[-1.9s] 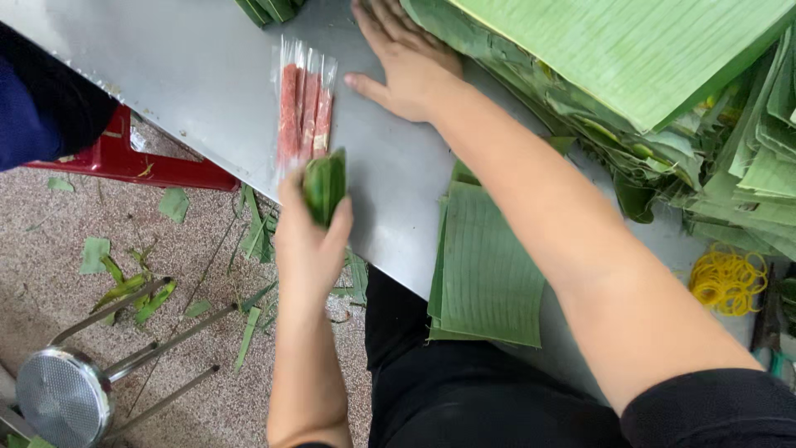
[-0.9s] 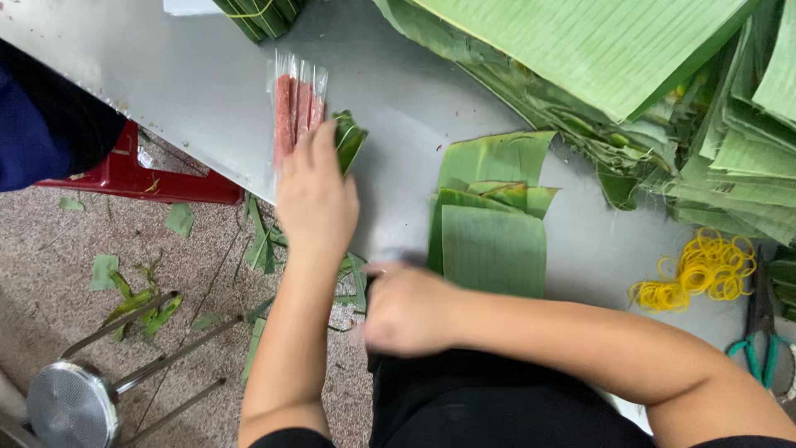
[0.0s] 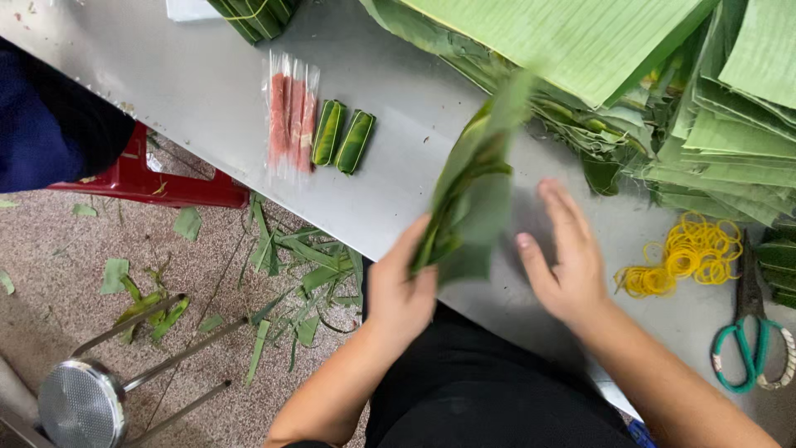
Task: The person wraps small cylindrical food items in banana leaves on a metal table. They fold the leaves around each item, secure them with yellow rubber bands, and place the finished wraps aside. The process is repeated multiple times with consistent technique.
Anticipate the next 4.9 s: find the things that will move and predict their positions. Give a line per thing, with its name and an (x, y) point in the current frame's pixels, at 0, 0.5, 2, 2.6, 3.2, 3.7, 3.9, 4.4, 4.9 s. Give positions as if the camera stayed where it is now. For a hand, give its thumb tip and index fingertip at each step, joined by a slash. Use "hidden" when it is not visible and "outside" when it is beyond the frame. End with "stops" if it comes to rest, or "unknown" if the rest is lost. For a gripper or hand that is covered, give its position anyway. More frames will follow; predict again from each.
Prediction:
stack of cut banana leaf squares: (475, 187) (213, 208) (461, 203) stops
large pale banana leaf sheet: (572, 31) (572, 31) (455, 92) (430, 158) (432, 153) (422, 174) (423, 182) (433, 166) (233, 205)
thin banana leaf rib strip: hidden hidden hidden hidden (457, 310) (461, 308) (458, 331) (554, 268) (678, 187)
banana leaf square wrapper: (483, 224) (249, 246) (460, 233) stops
left hand: (427, 261)/(425, 222) (247, 258)/(236, 242) (336, 207)/(376, 170) (385, 220)/(389, 199) (382, 229)/(412, 236) (417, 233)/(419, 204) (400, 221)/(406, 207) (389, 218)/(422, 199) (244, 208)/(236, 180)
right hand: (520, 237)/(544, 186) (384, 236)/(373, 174) (524, 167)/(509, 163) (516, 205)/(504, 223) (483, 267)/(477, 292) (503, 250)/(486, 216) (507, 239)/(492, 251) (503, 250)/(503, 297) (719, 173)/(694, 223)

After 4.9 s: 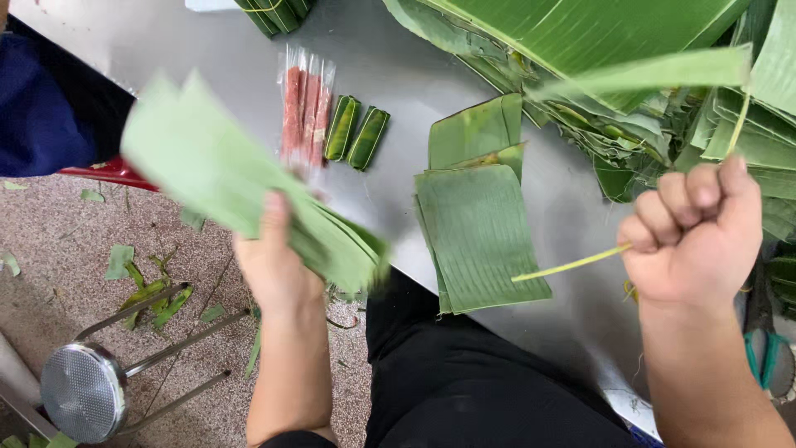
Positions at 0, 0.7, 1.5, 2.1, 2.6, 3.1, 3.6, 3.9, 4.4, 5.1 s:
large pale banana leaf sheet: (249, 187) (453, 287) (509, 260) (418, 271) (408, 277) (395, 284) (473, 220) (477, 224) (477, 206) (469, 212)
pink sausage stick in plastic: (291, 111) (291, 111) (291, 111) (291, 111) (291, 111) (291, 111) (291, 111) (298, 94) (474, 237) (474, 248)
left hand: (257, 192)/(249, 164) (421, 251)/(443, 250) (491, 318)/(488, 281) (389, 291)/(400, 269) (295, 260)/(324, 280) (253, 243)/(254, 225) (255, 127)/(244, 119) (304, 96)/(288, 97) (453, 225)/(466, 213) (462, 257)/(453, 247)
right hand: (740, 173)/(712, 223) (461, 294)/(442, 255) (538, 259)/(531, 245) (384, 353)/(371, 336) (339, 355)/(341, 348) (434, 309)/(410, 282) (480, 276)/(454, 258) (476, 284)/(454, 258) (500, 263)/(494, 251) (487, 255)/(492, 247)

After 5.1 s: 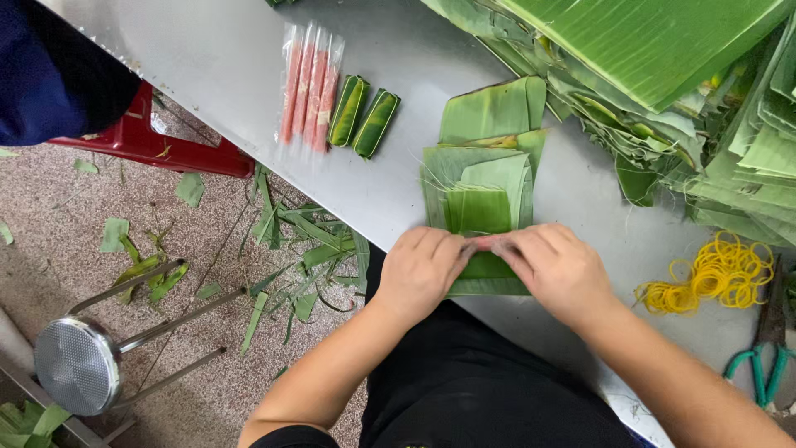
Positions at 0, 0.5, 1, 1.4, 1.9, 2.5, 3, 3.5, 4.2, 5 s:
large pale banana leaf sheet: (483, 205) (487, 205) (487, 203) (478, 244) (490, 225) hidden hidden hidden hidden hidden
banana leaf square wrapper: (479, 221) (479, 221) (479, 221) (485, 222) (482, 225) (475, 209) (471, 191) (485, 247) (505, 271) (509, 293)
left hand: (471, 251)/(463, 240) (478, 245)/(477, 230) (473, 254)/(484, 239) (466, 308)/(478, 289) (475, 244)/(475, 229) (468, 229)/(464, 212) (463, 214)/(460, 168) (485, 267)/(491, 226) (482, 332)/(488, 219) (480, 298)/(524, 296)
right hand: (498, 251)/(503, 242) (498, 258)/(500, 237) (503, 237)/(498, 216) (496, 283)/(492, 257) (494, 272)/(489, 244) (486, 246)/(481, 216) (491, 211)/(484, 175) (513, 252)/(485, 207) (510, 319)/(507, 258) (486, 316)/(493, 296)

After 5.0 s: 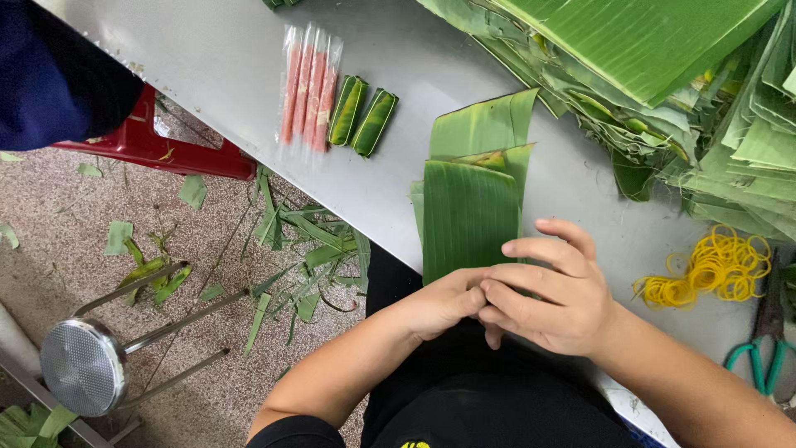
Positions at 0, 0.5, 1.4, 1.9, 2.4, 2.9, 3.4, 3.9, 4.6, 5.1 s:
banana leaf square wrapper: (501, 287) (504, 299) (508, 238) (585, 252) (454, 237) (434, 213) (489, 251) (486, 289) (360, 114) (362, 119)
yellow rubber band: hidden hidden (724, 253) (614, 243) (464, 245) (479, 257) (505, 259) (502, 292) (361, 114) (362, 119)
banana leaf square with dark glossy side: (470, 224) (470, 224) (470, 224) (470, 224) (470, 224) (470, 224) (470, 224) (470, 224) (470, 224) (486, 206)
left hand: (475, 293)/(521, 291) (486, 327)/(513, 262) (512, 283)/(510, 190) (564, 310)/(583, 192) (479, 279)/(445, 189) (453, 255)/(451, 184) (504, 296)/(471, 198) (472, 337)/(503, 239) (338, 165)/(344, 114) (468, 218)/(455, 173)
right hand: (481, 311)/(487, 291) (522, 265)/(503, 259) (726, 256)/(743, 260) (632, 262)/(637, 249) (495, 300)/(497, 301) (520, 334)/(509, 323) (512, 294)/(482, 253) (522, 246)/(504, 252) (493, 281)/(490, 248) (523, 254)/(522, 236)

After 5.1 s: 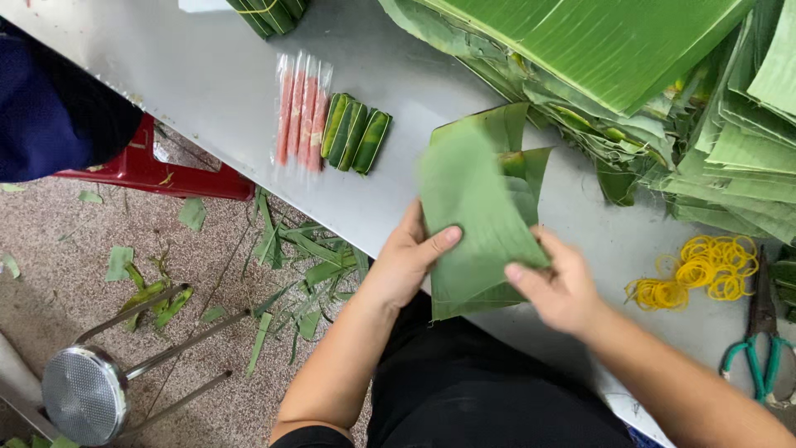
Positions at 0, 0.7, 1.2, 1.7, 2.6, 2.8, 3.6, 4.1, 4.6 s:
bunch of large green banana leaves: (609, 40) (605, 17) (614, 30) (561, 26) (577, 37) (589, 40) (572, 48) (586, 52) (588, 41)
dark green banana leaf strip: hidden hidden hidden hidden hidden hidden hidden (386, 44) (178, 98)
left hand: (461, 229)/(447, 186) (476, 239)/(457, 187) (487, 239)/(480, 197) (471, 59)/(499, 40) (440, 93)/(407, 48) (445, 136)/(427, 87) (397, 68)/(444, 63) (426, 81)/(453, 75) (230, 128)/(245, 111)
right hand: (516, 262)/(514, 244) (546, 34)/(558, 29) (529, 26)/(548, 6) outside (539, 94)/(564, 44) (546, 70)/(560, 44) (536, 112)/(528, 102) (560, 98)/(536, 76) (543, 63)/outside

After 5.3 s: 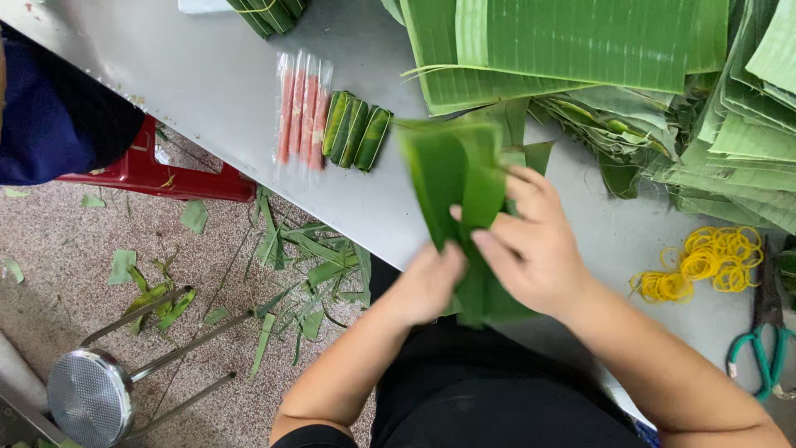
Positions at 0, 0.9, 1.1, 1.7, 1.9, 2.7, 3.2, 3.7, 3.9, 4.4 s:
pink sausage stick in plastic: (285, 112) (285, 112) (285, 112) (290, 93) (298, 100) (477, 257) (478, 246) hidden hidden hidden
banana leaf square with dark glossy side: (484, 229) (484, 229) (484, 229) (484, 229) (484, 229) (484, 229) (484, 229) (484, 229) (484, 229) (490, 245)
dark green banana leaf strip: (463, 212) (484, 319) (496, 289) (485, 219) (485, 221) (482, 221) (481, 217) (483, 219) (481, 229) (473, 222)
left hand: (463, 239)/(479, 244) (490, 310)/(491, 300) (487, 305)/(479, 298) (296, 113)/(284, 110) (301, 119)/(281, 105) (438, 249)/(441, 249) (468, 263)/(456, 245) (472, 248)/(473, 230) (468, 257)/(465, 234) (466, 303)/(472, 281)
right hand: (510, 238)/(504, 207) (486, 296)/(506, 277) (501, 276)/(507, 258) (471, 271)/(452, 243) (467, 277)/(456, 246) (519, 259)/(517, 278) (494, 267)/(503, 241) (496, 254)/(493, 232) (494, 256)/(493, 231) (496, 248)/(485, 224)

